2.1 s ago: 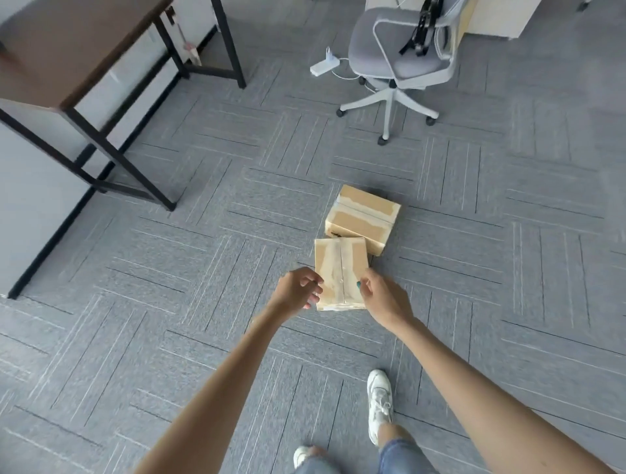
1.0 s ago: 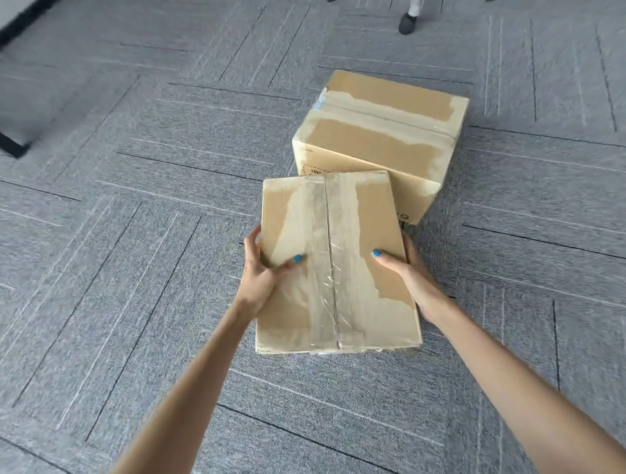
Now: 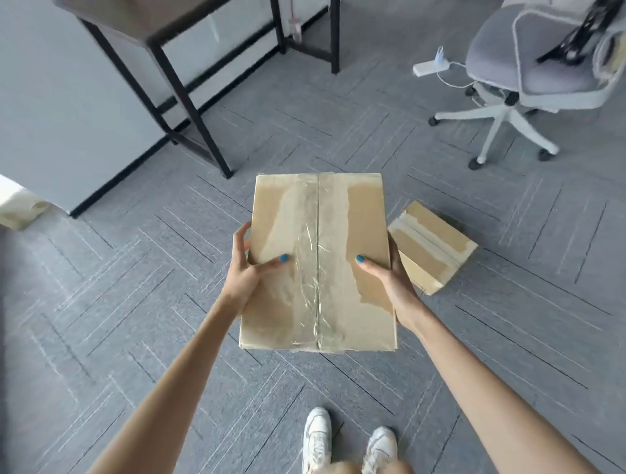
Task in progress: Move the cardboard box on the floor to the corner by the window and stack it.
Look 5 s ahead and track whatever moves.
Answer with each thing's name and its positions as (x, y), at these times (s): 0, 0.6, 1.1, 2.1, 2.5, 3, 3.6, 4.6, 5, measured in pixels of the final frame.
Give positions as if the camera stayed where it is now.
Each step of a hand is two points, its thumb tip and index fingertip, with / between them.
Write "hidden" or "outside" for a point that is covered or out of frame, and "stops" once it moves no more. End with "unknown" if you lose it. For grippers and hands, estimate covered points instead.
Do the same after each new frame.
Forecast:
cardboard box with wrinkled clear tape: (318, 260) outside outside outside outside outside outside outside outside
left hand: (288, 261)/(258, 224) outside outside outside outside outside outside outside outside
right hand: (358, 263)/(376, 230) outside/(26, 88) outside outside outside outside outside outside outside

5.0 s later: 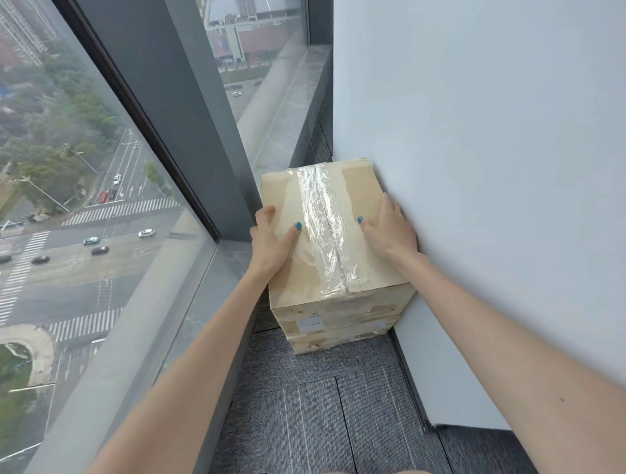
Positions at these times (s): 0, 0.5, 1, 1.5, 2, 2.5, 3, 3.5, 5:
cardboard box with wrinkled clear tape: (333, 238) (327, 235) (326, 255) stops
left hand: (298, 223)/(274, 207) (295, 224)/(285, 207) (310, 154)/(335, 149) unknown
right hand: (366, 217)/(387, 193) (362, 226)/(362, 204) (389, 181)/(366, 194) unknown

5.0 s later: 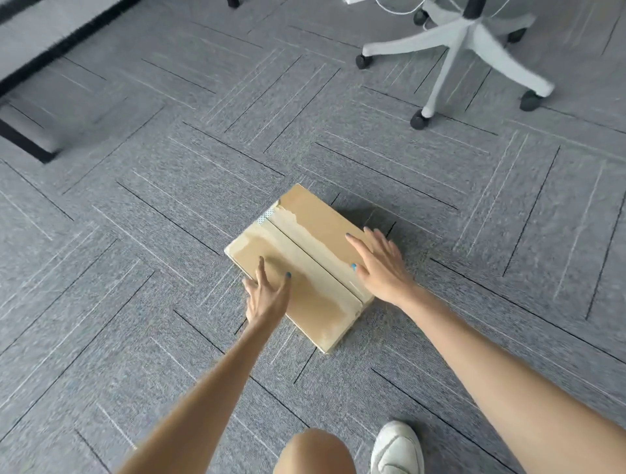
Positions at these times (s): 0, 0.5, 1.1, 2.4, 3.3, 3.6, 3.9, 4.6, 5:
cardboard box with blue-patterned tape end: (305, 266) (303, 272) (285, 248) hidden hidden hidden hidden hidden hidden
left hand: (289, 271)/(259, 255) (267, 256)/(241, 229) (254, 268)/(218, 243) unknown
right hand: (359, 264)/(352, 233) (351, 275)/(355, 252) (323, 265)/(348, 224) unknown

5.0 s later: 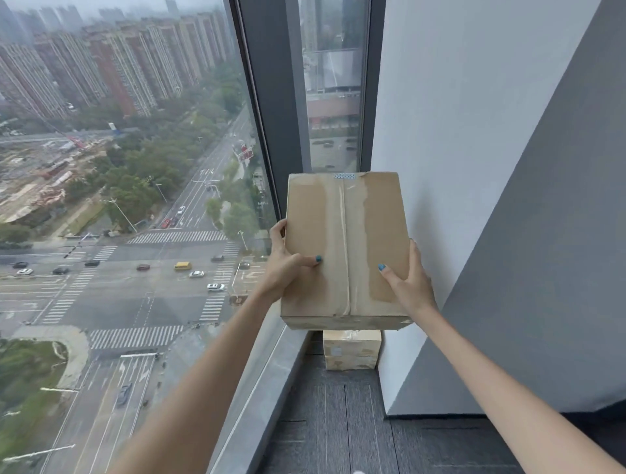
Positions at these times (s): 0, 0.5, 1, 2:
cardboard box with blue-patterned tape end: (344, 248) (349, 290) (349, 300) (352, 301)
left hand: (320, 260)/(293, 219) (332, 294)/(315, 273) (334, 295)/(319, 282) (336, 295)/(328, 286)
right hand: (383, 264)/(411, 237) (366, 298)/(381, 286) (365, 301)/(376, 295) (367, 301)/(377, 291)

